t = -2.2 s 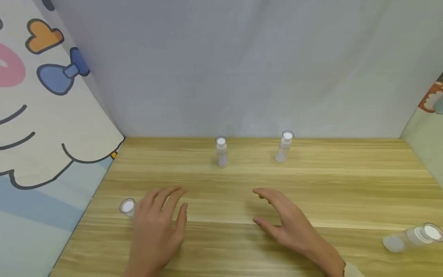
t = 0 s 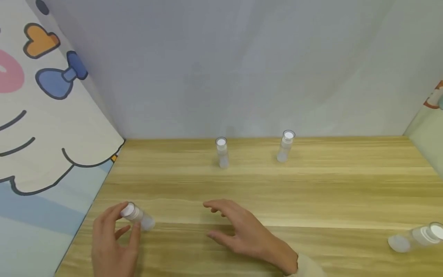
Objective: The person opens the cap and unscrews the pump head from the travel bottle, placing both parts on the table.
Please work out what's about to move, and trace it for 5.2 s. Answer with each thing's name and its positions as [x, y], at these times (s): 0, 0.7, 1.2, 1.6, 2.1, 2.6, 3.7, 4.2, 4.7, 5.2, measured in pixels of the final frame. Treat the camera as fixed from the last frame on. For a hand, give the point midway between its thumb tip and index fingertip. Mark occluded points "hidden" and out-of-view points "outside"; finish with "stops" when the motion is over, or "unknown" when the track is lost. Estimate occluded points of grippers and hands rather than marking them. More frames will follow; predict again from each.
clear travel bottle body: [144, 220] [145, 220] [148, 219] [161, 217] [177, 217] [188, 213] [222, 206] [238, 206] [249, 207] [258, 209]
clear plastic cap: [129, 210] [130, 209] [133, 210] [141, 210] [151, 213] [157, 213] [191, 211] [206, 211] [220, 208] [231, 210]
white pump head: [132, 212] [134, 212] [136, 212] [146, 211] [158, 214] [166, 212] [200, 209] [217, 208] [229, 207] [241, 210]
left hand: [135, 210] [138, 206] [140, 206] [148, 204] [161, 207] [168, 207] [198, 204] [214, 204] [229, 205] [239, 207]
right hand: [204, 216] [192, 217] [189, 218] [190, 216] [190, 214] [193, 213] [217, 203] [229, 203] [238, 204] [246, 204]

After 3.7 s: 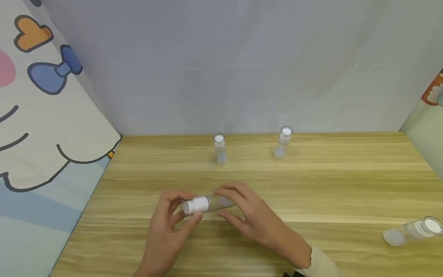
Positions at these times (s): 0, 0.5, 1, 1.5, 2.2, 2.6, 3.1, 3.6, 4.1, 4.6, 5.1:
clear travel bottle body: [219, 202] [235, 202] [246, 204] [256, 206] [262, 214] [262, 216] [264, 216] [269, 217] stops
clear plastic cap: [188, 208] [204, 207] [217, 205] [228, 207] [232, 209] [232, 211] [231, 213] [217, 206] hidden hidden hidden
white pump head: [197, 205] [214, 205] [226, 204] [238, 206] [243, 212] [243, 214] [245, 216] [247, 215] [248, 215] [249, 217] [247, 218]
left hand: [195, 201] [211, 201] [226, 202] [236, 204] [243, 210] [242, 211] [237, 212] [229, 205] [218, 197] [204, 181] [195, 178]
right hand: [214, 200] [226, 200] [235, 200] [243, 201] [248, 208] [249, 210] [251, 212] [254, 212] [254, 212] [255, 214] [253, 216]

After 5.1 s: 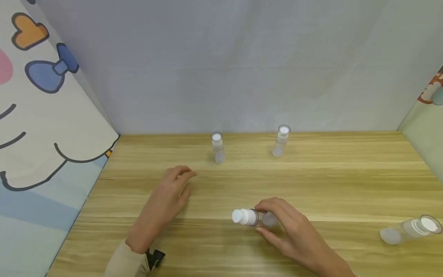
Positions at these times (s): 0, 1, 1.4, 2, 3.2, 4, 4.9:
clear travel bottle body: [264, 219] [264, 220] [264, 220] [263, 220] [263, 222] [258, 237] [257, 241]
white pump head: [244, 217] [242, 218] [242, 219] [241, 219] [242, 219] [243, 238] [239, 242]
left hand: [193, 177] [188, 181] [190, 181] [190, 178] [218, 206] [239, 233] [247, 237]
right hand: [250, 214] [249, 216] [249, 216] [248, 217] [249, 219] [245, 235] [241, 236]

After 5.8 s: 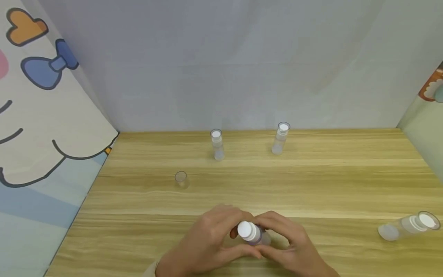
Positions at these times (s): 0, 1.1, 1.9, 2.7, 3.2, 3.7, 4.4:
white pump head: [248, 232] [248, 240] [248, 240] [254, 236] [252, 238] [247, 242] [250, 239]
right hand: [248, 231] [247, 242] stops

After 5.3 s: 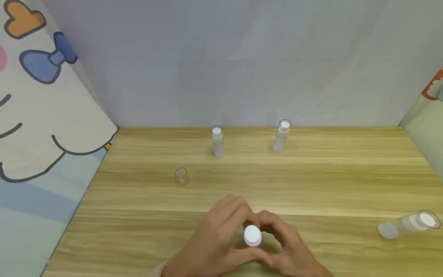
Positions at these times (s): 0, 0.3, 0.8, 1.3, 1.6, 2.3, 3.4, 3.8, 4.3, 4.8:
white pump head: [253, 235] [256, 232] [256, 236] [251, 242] [252, 239] [247, 243] [226, 205] [219, 189] [218, 186] [215, 183]
left hand: [259, 239] [261, 234] [256, 233] [254, 243] [257, 237] [250, 238] [227, 201] [221, 187] [217, 181] [212, 179]

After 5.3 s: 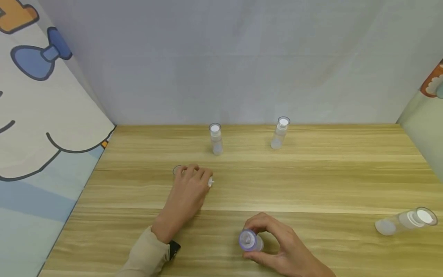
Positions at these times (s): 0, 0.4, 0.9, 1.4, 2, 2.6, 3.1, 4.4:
clear travel bottle body: [251, 241] [252, 241] [252, 241] [253, 241] [253, 237] [249, 225] [245, 206] [233, 181]
left hand: [208, 178] [207, 179] [208, 179] [210, 181] [209, 168] [206, 142] [214, 142] [217, 136]
right hand: [242, 238] [242, 238] [242, 238] [242, 238] [242, 233] [241, 220] [236, 203] [226, 179]

